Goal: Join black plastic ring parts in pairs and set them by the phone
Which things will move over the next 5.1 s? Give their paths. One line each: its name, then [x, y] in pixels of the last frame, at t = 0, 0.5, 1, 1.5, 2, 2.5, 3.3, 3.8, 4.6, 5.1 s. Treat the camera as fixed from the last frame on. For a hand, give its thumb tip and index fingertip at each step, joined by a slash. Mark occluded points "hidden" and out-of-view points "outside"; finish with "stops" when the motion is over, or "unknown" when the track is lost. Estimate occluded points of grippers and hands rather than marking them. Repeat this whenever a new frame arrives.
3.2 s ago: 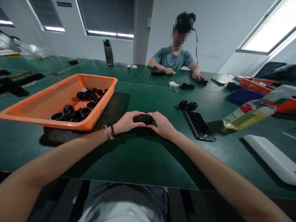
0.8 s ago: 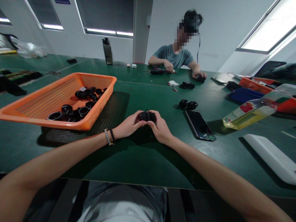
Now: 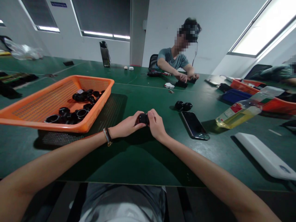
black plastic ring pair: [145, 119] [138, 115] [138, 120] [140, 120] [141, 121] [143, 119] [140, 119] [141, 119] [140, 117] [137, 115]
left hand: [145, 125]/[145, 117] [133, 104]/[135, 118] [132, 111]/[135, 122] [134, 112]/[139, 119] [136, 115]/[139, 118] [138, 112]/[141, 117] [134, 110]/[138, 119] [134, 111]/[137, 119] [132, 110]/[136, 116] [128, 109]/[133, 116]
right hand: [148, 111]/[148, 119] [143, 109]/[140, 112] [144, 114]/[143, 120] [147, 113]/[146, 120] [146, 113]/[145, 121] [148, 112]/[146, 119] [146, 114]/[143, 119] [146, 113]/[144, 118] [142, 111]/[141, 118] [133, 119]/[134, 111]

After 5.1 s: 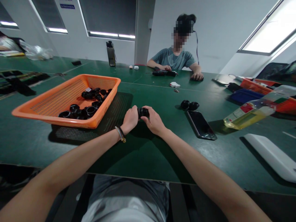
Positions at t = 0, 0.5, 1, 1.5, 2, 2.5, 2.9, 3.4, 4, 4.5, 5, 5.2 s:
black plastic ring pair: [142, 113] [142, 112] [143, 111] [147, 110] [147, 109] [146, 109] [147, 109] [146, 110] stops
left hand: [134, 107]/[139, 114] [134, 106]/[139, 112] [133, 104]/[140, 110] [146, 107]/[144, 115] [146, 109]/[146, 110] [148, 112]/[145, 108] [145, 107]/[143, 113] [146, 108]/[144, 113] [146, 113]/[144, 110] [147, 113]/[144, 110] [145, 107]/[143, 114] [146, 108]/[144, 114]
right hand: [140, 116]/[140, 109] [140, 113]/[141, 109] [141, 111]/[142, 109] [147, 112]/[146, 106] [148, 109]/[147, 107] [148, 108]/[145, 108] [148, 110]/[147, 106] [147, 110]/[146, 108] [147, 109]/[144, 110] [147, 109]/[145, 109] [145, 112]/[145, 107] [145, 111]/[145, 108]

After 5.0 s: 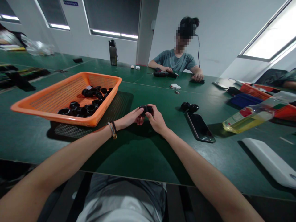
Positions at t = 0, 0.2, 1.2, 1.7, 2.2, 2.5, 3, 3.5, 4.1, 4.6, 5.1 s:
black plastic ring pair: [146, 111] [146, 111] [145, 111] [146, 111] [145, 110] [145, 110] [145, 111] [145, 112] [144, 119] [143, 118] [146, 117]
left hand: [145, 107]/[143, 114] [146, 108]/[144, 114] [145, 114]/[144, 110] [146, 108]/[144, 114] [144, 110]/[143, 114] [144, 110]/[145, 112] [145, 114]/[145, 110] [145, 116]/[146, 110] [142, 109]/[144, 121] [139, 112]/[141, 118] [142, 110]/[141, 115]
right hand: [145, 112]/[145, 107] [145, 111]/[145, 108] [146, 109]/[143, 110] [146, 111]/[145, 108] [145, 110]/[145, 110] [145, 109]/[145, 110] [147, 109]/[143, 111] [149, 107]/[147, 113] [147, 114]/[146, 117] [148, 113]/[145, 116] [150, 111]/[148, 117]

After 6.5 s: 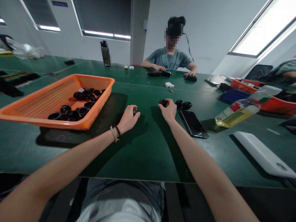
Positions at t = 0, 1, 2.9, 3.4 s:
black plastic ring pair: [165, 104] [178, 103] stops
right hand: [159, 104]/[163, 101] [173, 104]/[178, 101] [144, 116]/[141, 112] [144, 116]/[141, 112]

